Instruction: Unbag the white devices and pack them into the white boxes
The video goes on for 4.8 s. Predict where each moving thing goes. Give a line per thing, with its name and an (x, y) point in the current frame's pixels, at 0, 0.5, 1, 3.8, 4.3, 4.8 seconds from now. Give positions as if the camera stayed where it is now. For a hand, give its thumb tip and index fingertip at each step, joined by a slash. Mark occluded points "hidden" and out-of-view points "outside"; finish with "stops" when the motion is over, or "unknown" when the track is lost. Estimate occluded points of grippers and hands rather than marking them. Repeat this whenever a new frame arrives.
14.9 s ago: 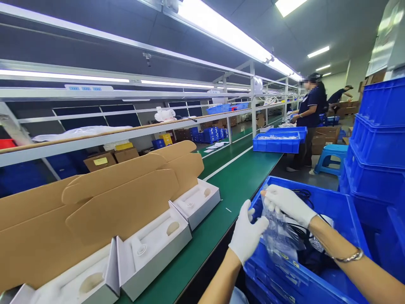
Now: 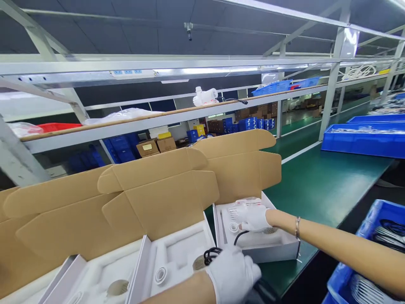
white device with black cord: (244, 220) (249, 222) (245, 209) (274, 166) stops
clear plastic bag: hidden (251, 218) (245, 205) hidden hidden hidden
left hand: (250, 280)/(248, 273) (240, 174)/(238, 174) (249, 209)/(245, 199) unknown

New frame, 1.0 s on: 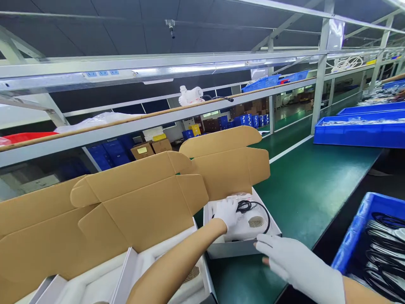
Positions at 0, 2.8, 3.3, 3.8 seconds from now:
white device with black cord: (235, 215) (260, 168) stops

